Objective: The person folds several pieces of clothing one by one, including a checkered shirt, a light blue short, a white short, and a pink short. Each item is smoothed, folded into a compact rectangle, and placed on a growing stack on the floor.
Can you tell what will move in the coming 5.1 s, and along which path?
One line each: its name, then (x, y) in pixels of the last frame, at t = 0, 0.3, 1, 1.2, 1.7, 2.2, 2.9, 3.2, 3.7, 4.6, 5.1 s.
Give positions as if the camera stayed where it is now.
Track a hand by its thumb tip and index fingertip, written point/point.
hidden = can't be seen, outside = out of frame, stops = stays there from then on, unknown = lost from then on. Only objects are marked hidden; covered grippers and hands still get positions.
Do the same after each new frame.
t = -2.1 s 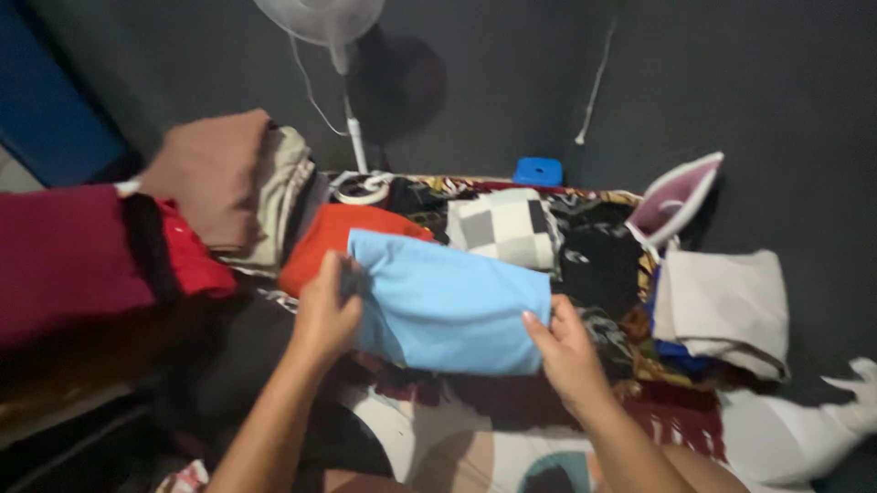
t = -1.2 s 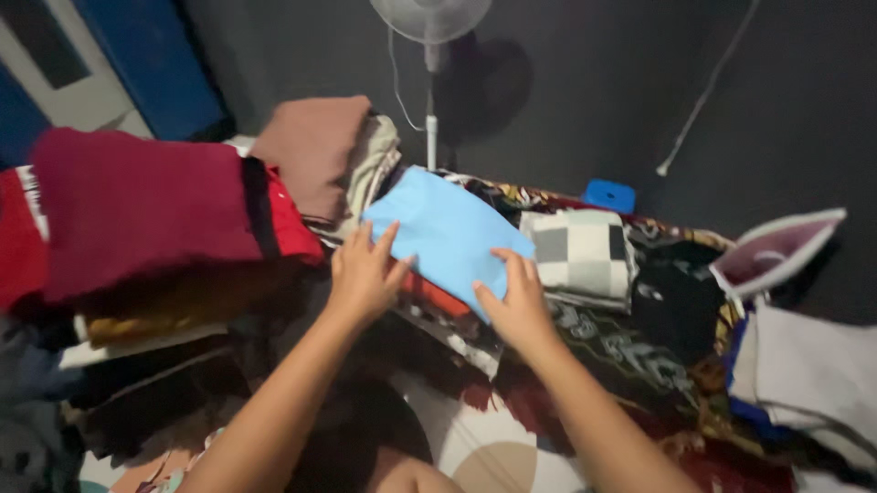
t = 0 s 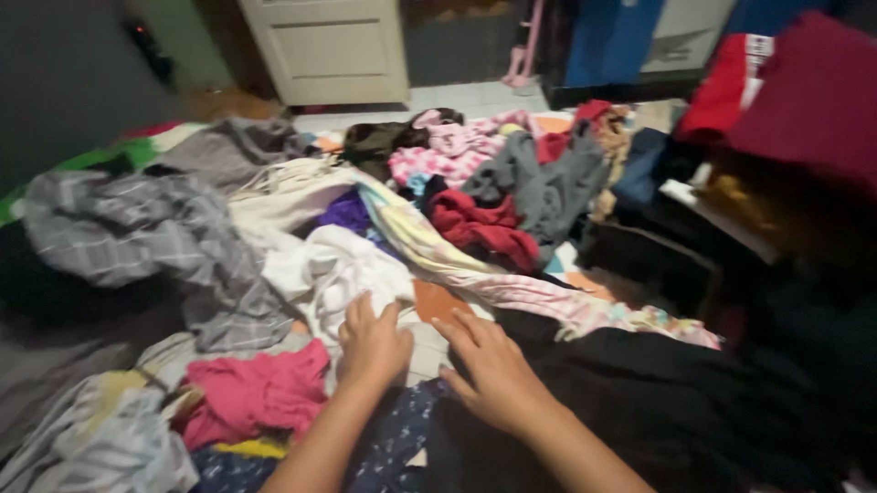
white shorts: (345, 274) (339, 278) (514, 305) (687, 311) outside outside outside outside outside outside outside
left hand: (404, 332)/(395, 306) (358, 325)/(348, 311) (598, 341)/(636, 285) (641, 336)/(648, 254) (866, 367)/(851, 340) outside outside outside outside outside outside
right hand: (444, 378)/(439, 322) (445, 403)/(426, 348) (635, 314)/(637, 279) (813, 333)/(795, 301) outside unknown

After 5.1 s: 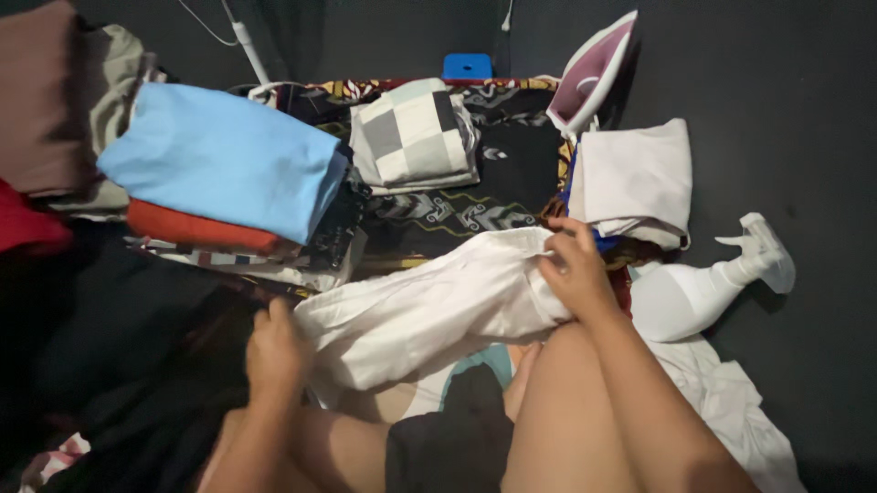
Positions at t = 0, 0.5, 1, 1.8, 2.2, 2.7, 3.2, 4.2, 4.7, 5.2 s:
white shorts: (432, 308) (392, 297) (357, 275) (369, 262) (372, 280) (370, 274) (368, 251) (418, 331) (436, 317) (435, 331)
left hand: (299, 326)/(285, 314) (171, 281)/(143, 261) (39, 169)/outside (77, 191)/(112, 191) (93, 194)/(119, 207) (145, 201)/(144, 214) (110, 215)/(118, 187) (326, 229)/(320, 242) (435, 335)/(444, 316) (419, 306)/(422, 312)
right hand: (541, 260)/(545, 249) (621, 200)/(625, 179) (606, 212)/(563, 212) (631, 175)/(638, 178) (587, 188)/(606, 181) (574, 189)/(563, 164) (657, 129)/(647, 128) (467, 183)/(487, 158) (529, 239)/(548, 215) (503, 289)/(526, 262)

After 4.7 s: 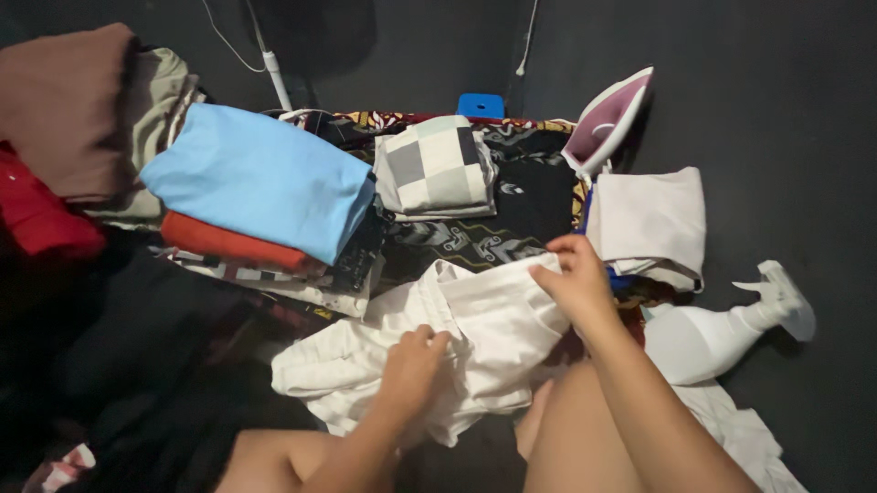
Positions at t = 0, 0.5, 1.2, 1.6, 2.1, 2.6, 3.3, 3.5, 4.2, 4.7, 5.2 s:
white shorts: (438, 342) (440, 353) (485, 428) (529, 385) (478, 294) (489, 277) (476, 315) (477, 313) (467, 372) (468, 359) (490, 340)
left hand: (437, 360)/(446, 342) (423, 330)/(426, 337) (463, 370)/(448, 242) (377, 321)/(386, 303) (412, 190)/(397, 174) (410, 326)/(419, 310) (442, 360)/(444, 307) (410, 365)/(433, 327) (383, 317)/(389, 316) (406, 351)/(387, 313) (429, 349)/(427, 330)
right hand: (530, 270)/(547, 248) (505, 316)/(527, 291) (507, 344)/(499, 295) (677, 276)/(670, 187) (569, 198)/(571, 172) (583, 324)/(566, 303) (515, 346)/(516, 295) (535, 380)/(514, 312) (550, 296)/(556, 289) (530, 343)/(554, 293) (542, 288)/(567, 223)

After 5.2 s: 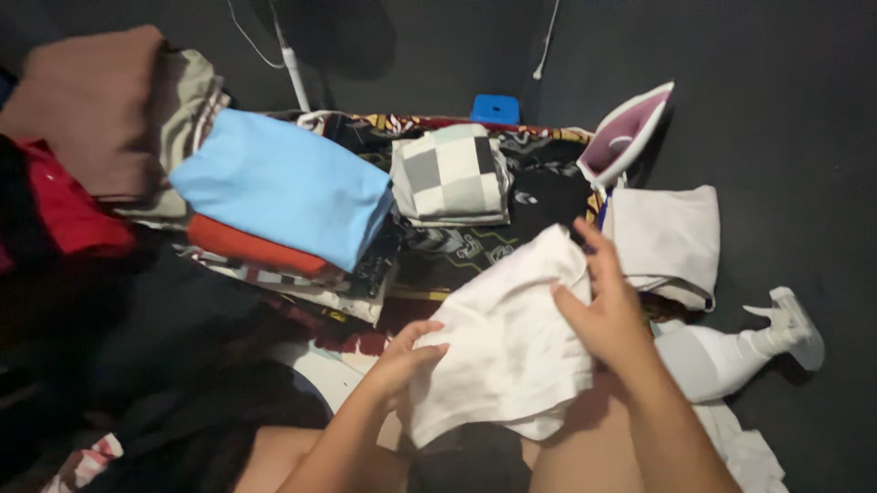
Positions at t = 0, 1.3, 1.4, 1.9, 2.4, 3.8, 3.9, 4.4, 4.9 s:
white shorts: (504, 340) (286, 213) (282, 218) (242, 240) stops
pink pants: hidden hidden hidden hidden hidden hidden hidden (138, 461) (543, 197)
left hand: (442, 349)/(440, 330) (266, 209)/(232, 178) (273, 218)/(238, 183) outside/(102, 478) outside unknown
right hand: (557, 290)/(584, 226) (343, 232)/(365, 184) (331, 235)/(348, 178) (167, 492)/(120, 430) outside outside outside (252, 207)/(284, 149) (611, 120)/(698, 57)

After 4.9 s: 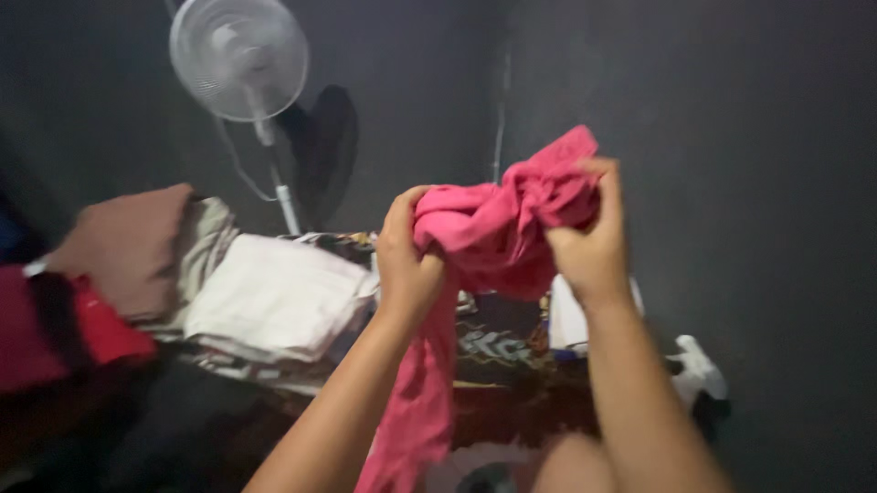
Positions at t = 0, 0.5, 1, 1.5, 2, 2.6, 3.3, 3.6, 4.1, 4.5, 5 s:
pink pants: (480, 246) (500, 365) (520, 378) (496, 344) (487, 208) (504, 250) (519, 179) (500, 165) (506, 233) (527, 120) (543, 331)
left hand: (429, 235)/(430, 188) (501, 426)/(478, 343) (458, 384)/(472, 355) (387, 270)/(397, 249) (333, 101)/(336, 100) (508, 125)/(504, 67) (474, 119)/(472, 102) (415, 124)/(422, 118) (426, 172)/(412, 180) (433, 74)/(438, 61) (433, 335)/(430, 345)
right hand: (532, 205)/(569, 167) (502, 301)/(525, 290) (559, 311)/(524, 280) (585, 266)/(571, 246) (616, 80)/(617, 49) (510, 77)/(530, 64) outside (668, 21)/outside (651, 98)/(623, 85) outside (647, 197)/(624, 204)

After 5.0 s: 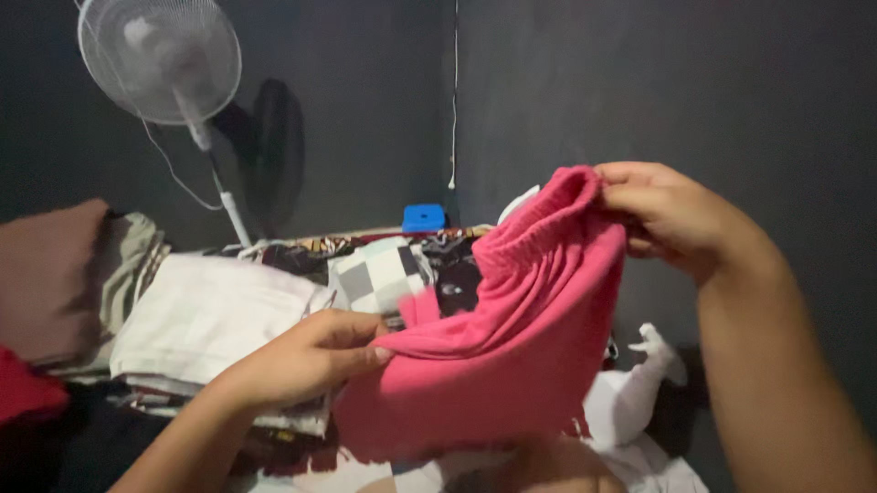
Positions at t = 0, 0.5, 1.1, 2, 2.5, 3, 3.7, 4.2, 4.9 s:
pink pants: (500, 349) (439, 433) (445, 416) (456, 357) (428, 339) (435, 353) (438, 378) (453, 367) (442, 331)
left hand: (382, 358)/(380, 370) (399, 427)/(379, 418) (391, 396)/(401, 400) (405, 308)/(360, 273) (355, 266)/(357, 233) (345, 281)/(340, 264) (392, 259)/(408, 264) (412, 322)/(392, 301) (364, 229)/(370, 229)
right hand: (595, 194)/(573, 202) (480, 388)/(497, 383) (467, 453)/(492, 406) (475, 320)/(475, 264) (507, 273)/(501, 237) (506, 286)/(499, 250) (407, 294)/(404, 257) (492, 232)/(476, 224) (530, 220)/(520, 216)

